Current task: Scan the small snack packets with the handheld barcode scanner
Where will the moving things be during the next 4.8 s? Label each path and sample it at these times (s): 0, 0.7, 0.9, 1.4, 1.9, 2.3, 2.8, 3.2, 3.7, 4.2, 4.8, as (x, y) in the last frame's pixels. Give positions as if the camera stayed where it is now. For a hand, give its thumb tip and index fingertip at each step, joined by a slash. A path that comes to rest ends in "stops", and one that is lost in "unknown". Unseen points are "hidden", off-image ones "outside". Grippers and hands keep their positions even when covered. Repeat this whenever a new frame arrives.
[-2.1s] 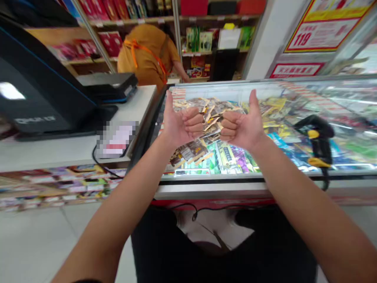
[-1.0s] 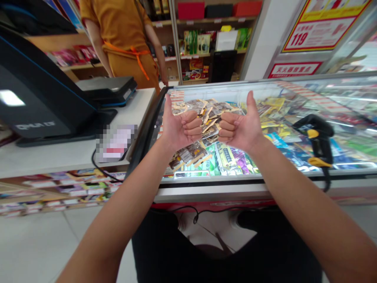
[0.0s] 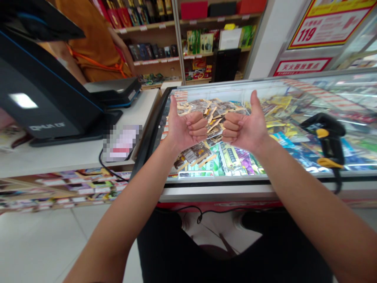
black and yellow barcode scanner: (329, 138) (327, 134) (326, 134) (278, 119) (198, 94) (188, 93) (203, 100) (211, 105) (218, 117) (218, 114) (215, 107)
small brown snack packet: hidden hidden hidden hidden hidden (204, 107) (223, 106) (241, 101) (246, 101) (246, 102) hidden
left hand: (171, 95)/(187, 120) (187, 90)/(206, 115) (198, 89)/(211, 117) (241, 134)/(247, 131) (206, 84)/(210, 94) (187, 86)/(196, 101) (198, 95)/(204, 111) (205, 98)/(213, 116) (218, 108)/(221, 128) (217, 106)/(216, 129) (210, 102)/(215, 122)
right hand: (254, 87)/(242, 120) (274, 119)/(286, 113) (300, 137)/(334, 125) (261, 133)/(291, 102) (228, 109)/(226, 88) (209, 109)/(212, 109) (232, 98)/(231, 97) (244, 84)/(252, 89) (246, 81)/(252, 88) (247, 86)/(254, 87) unknown

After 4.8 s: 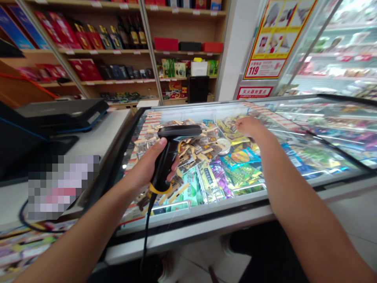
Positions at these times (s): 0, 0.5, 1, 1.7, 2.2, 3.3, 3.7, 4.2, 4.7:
small brown snack packet: hidden hidden (219, 124) (211, 124) (212, 123) (224, 123) (257, 139) hidden hidden
small brown snack packet: hidden hidden hidden hidden hidden hidden hidden (212, 140) (216, 133)
left hand: (171, 137)/(182, 154) (171, 137)/(182, 154) (169, 137)/(182, 155) (167, 135)/(180, 152) (168, 132)/(177, 149) (168, 132)/(178, 150) (172, 134)/(176, 152) (173, 136)/(178, 153) (173, 141)/(177, 162)

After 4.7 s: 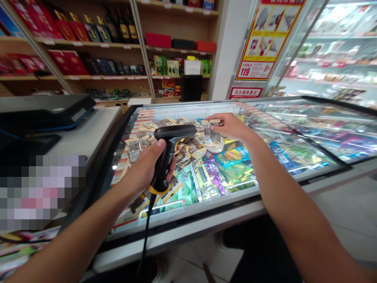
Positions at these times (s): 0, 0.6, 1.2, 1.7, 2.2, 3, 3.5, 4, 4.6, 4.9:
small brown snack packet: (211, 131) (209, 132) (247, 137) hidden hidden hidden hidden hidden hidden hidden
small brown snack packet: hidden hidden hidden (194, 146) (215, 127) (229, 127) hidden hidden hidden hidden
left hand: (167, 139)/(172, 161) (172, 141)/(179, 158) (168, 137)/(178, 148) (167, 136)/(176, 154) (168, 137)/(178, 153) (165, 132)/(172, 153) (165, 132)/(171, 157) (164, 132)/(174, 151) (168, 138)/(177, 156) (169, 135)/(177, 156)
right hand: (212, 128)/(204, 122) (213, 130)/(203, 122) (242, 131)/(240, 131) (190, 147)/(200, 148) (215, 139)/(212, 132) (229, 138)/(229, 132) (210, 126)/(213, 123) (201, 130)/(203, 132) (208, 125)/(207, 124) (209, 125)/(207, 124)

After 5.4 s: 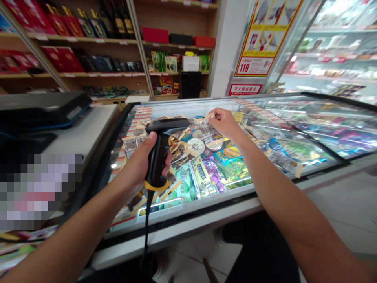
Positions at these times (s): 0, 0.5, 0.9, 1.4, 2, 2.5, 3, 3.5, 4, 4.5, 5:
black and yellow barcode scanner: (160, 147) (158, 146) (158, 145) (158, 147) (158, 148) (158, 146) (155, 145) (155, 144) (155, 145) (156, 145) (168, 153)
small brown snack packet: hidden (201, 133) (199, 132) (196, 131) (196, 121) (192, 123) (211, 125) hidden hidden hidden hidden
small brown snack packet: hidden hidden hidden hidden hidden hidden hidden (181, 129) (180, 130) (185, 129) (205, 128)
left hand: (164, 130)/(170, 151) (159, 127)/(166, 154) (160, 128)/(168, 149) (159, 128)/(168, 151) (158, 127)/(174, 148) (153, 126)/(170, 148) (148, 129)/(165, 142) (148, 129)/(167, 141) (150, 126)/(166, 141) (150, 128)/(168, 142) (169, 141)/(173, 164)
right hand: (210, 120)/(208, 119) (231, 125)/(230, 124) (197, 127)/(193, 117) (200, 135)/(204, 128) (208, 116)/(213, 121) (208, 118)/(212, 122) (217, 119)/(221, 124) (207, 125)/(207, 122) (191, 126)/(192, 129) (193, 121)/(196, 124) (205, 114)/(204, 116)

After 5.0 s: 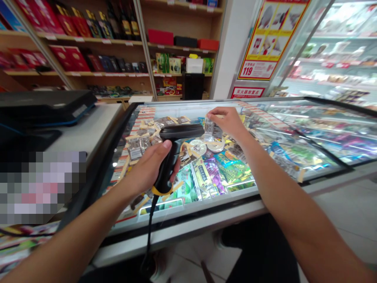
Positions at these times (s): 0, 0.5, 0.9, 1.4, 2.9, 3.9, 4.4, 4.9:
black and yellow barcode scanner: (172, 153) (174, 153) (171, 151) (163, 144) (147, 135) (147, 136) (151, 137) (153, 139)
small brown snack packet: (209, 129) (210, 132) (209, 132) (232, 135) hidden hidden hidden hidden
small brown snack packet: hidden hidden hidden hidden (192, 112) (192, 115) (253, 133) hidden
left hand: (174, 141)/(176, 164) (176, 143)/(183, 157) (173, 140)/(177, 159) (168, 127)/(172, 149) (136, 121)/(158, 134) (138, 121)/(157, 135) (143, 122)/(160, 137) (146, 123)/(162, 139)
right hand: (208, 115)/(207, 118) (204, 121)/(203, 126) (205, 122)/(204, 125) (228, 128)/(228, 129) (198, 120)/(206, 124) (199, 122)/(206, 125) (239, 126)/(247, 128) (208, 141)/(220, 129)

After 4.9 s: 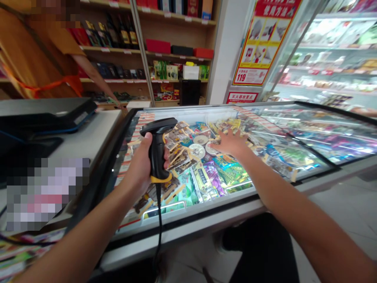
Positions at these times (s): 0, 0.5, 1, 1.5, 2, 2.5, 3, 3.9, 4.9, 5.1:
black and yellow barcode scanner: (157, 145) (160, 147) (165, 149) (161, 147) (157, 144) (170, 152) (172, 154) (167, 152) (181, 165) (184, 165)
small brown snack packet: hidden hidden hidden hidden (184, 152) (207, 137) (207, 138) hidden hidden hidden
small brown snack packet: hidden hidden hidden hidden hidden hidden hidden (186, 156) (209, 137) (209, 137)
left hand: (151, 130)/(165, 145) (158, 131)/(168, 148) (163, 133)/(173, 151) (156, 131)/(170, 147) (153, 129)/(167, 142) (170, 139)/(175, 161) (176, 141)/(177, 161) (168, 136)/(174, 156) (185, 149)/(184, 175) (188, 150)/(189, 175)
right hand: (207, 145)/(218, 133) (230, 142)/(233, 131) (257, 157)/(266, 143) (228, 147)/(229, 132) (192, 150)/(193, 149) (207, 129)/(210, 129) (207, 131)/(207, 131) (189, 153)/(183, 155) (210, 128)/(216, 133) (209, 128)/(216, 133)

